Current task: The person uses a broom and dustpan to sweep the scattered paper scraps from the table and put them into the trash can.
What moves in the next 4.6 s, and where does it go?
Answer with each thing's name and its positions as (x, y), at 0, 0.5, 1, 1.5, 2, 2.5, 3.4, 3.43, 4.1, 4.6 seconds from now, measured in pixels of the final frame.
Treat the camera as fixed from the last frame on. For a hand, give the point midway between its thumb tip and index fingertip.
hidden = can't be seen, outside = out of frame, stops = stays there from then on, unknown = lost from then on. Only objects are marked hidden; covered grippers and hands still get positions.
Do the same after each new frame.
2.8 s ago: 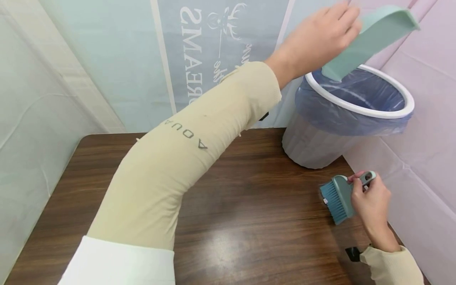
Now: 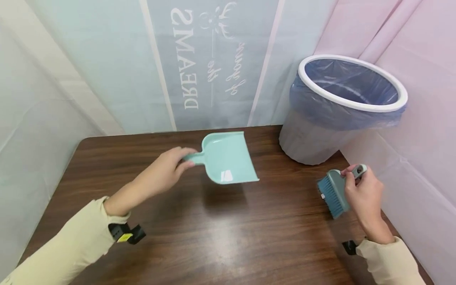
mint green dustpan: hidden (213, 198) (214, 211) (217, 214) (217, 213) (220, 210) (224, 209) (224, 209) (224, 206) (224, 205)
small hand broom with blue bristles: hidden (337, 190) (337, 190) (338, 190) (336, 188) (318, 183) (248, 204) (247, 204) (237, 210) (236, 211)

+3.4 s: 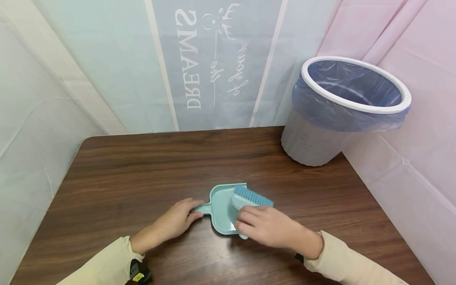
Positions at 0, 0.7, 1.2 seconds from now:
small hand broom with blue bristles: (248, 203) (238, 210) (237, 211)
right hand: (241, 230) (227, 242) (225, 245)

